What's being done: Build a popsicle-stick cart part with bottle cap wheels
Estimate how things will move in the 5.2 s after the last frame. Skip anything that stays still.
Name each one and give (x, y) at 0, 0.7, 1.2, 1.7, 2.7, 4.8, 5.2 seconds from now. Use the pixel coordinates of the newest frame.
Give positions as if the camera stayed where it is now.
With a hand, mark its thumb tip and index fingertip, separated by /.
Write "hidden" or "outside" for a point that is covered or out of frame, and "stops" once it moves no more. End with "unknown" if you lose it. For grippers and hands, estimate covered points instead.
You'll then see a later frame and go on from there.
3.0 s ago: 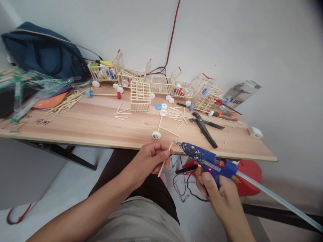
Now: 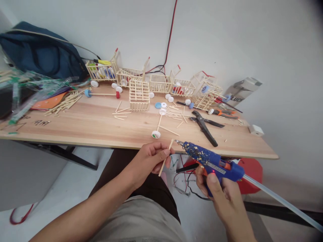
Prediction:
blue hot glue gun: (215, 163) (213, 162) (214, 162) (213, 161) (220, 164) (238, 132) (236, 133)
short wooden stick: (166, 158) (166, 157) (166, 157) (167, 159) (166, 158) (165, 148) (164, 144)
left hand: (173, 149)/(174, 154) (173, 148)/(174, 154) (173, 149)/(175, 155) (174, 150)/(175, 155) (174, 151)/(174, 156) (171, 141)/(170, 147) (166, 137)/(167, 142)
right hand: (206, 174)/(200, 175) (206, 171)/(199, 178) (206, 171)/(202, 180) (206, 172)/(202, 180) (213, 173)/(203, 173) (240, 136)/(237, 133) unknown

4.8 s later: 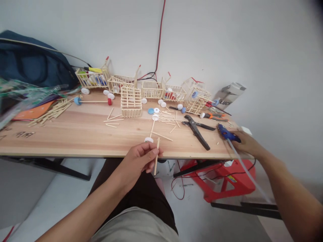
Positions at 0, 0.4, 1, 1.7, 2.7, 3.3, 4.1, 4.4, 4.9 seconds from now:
short wooden stick: (156, 157) (155, 152) (161, 153) (171, 125) (164, 125) stops
left hand: (161, 148)/(161, 154) (157, 145)/(159, 149) (162, 143)/(166, 144) (153, 128)/(153, 131) (153, 125)/(156, 124) stops

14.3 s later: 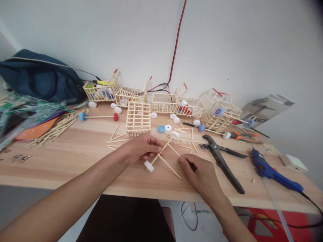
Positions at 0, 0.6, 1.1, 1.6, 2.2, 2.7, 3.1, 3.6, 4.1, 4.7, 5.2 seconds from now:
right hand: (182, 158)/(181, 165) (181, 158)/(180, 165) (182, 159)/(180, 166) (182, 160)/(181, 167) (182, 159)/(182, 167) (181, 158)/(187, 169) stops

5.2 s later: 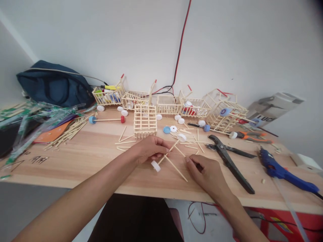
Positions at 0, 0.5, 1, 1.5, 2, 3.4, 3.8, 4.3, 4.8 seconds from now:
right hand: (187, 159)/(195, 171) (187, 159)/(195, 170) (187, 160)/(195, 171) (187, 159)/(195, 170) (186, 159)/(194, 170) (187, 159)/(194, 171) (187, 160)/(194, 171) (190, 158)/(192, 169) (191, 157)/(189, 165)

